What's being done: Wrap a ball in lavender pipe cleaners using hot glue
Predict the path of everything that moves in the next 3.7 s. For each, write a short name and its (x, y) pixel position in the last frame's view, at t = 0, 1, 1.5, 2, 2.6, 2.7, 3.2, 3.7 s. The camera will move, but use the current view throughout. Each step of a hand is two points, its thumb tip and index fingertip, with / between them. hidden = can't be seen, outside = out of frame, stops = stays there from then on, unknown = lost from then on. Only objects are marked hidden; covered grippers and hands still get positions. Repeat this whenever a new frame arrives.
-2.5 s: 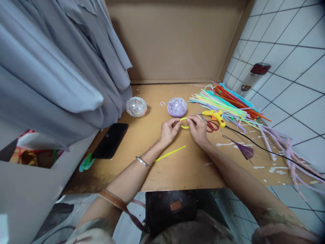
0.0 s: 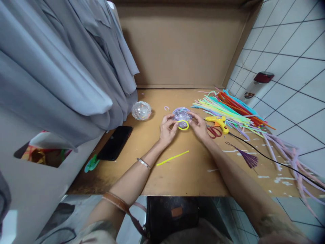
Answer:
right hand: (188, 120)/(186, 114) (186, 123)/(187, 123) (185, 122)/(186, 123) (185, 122)/(186, 122) (185, 120)/(187, 112) stops

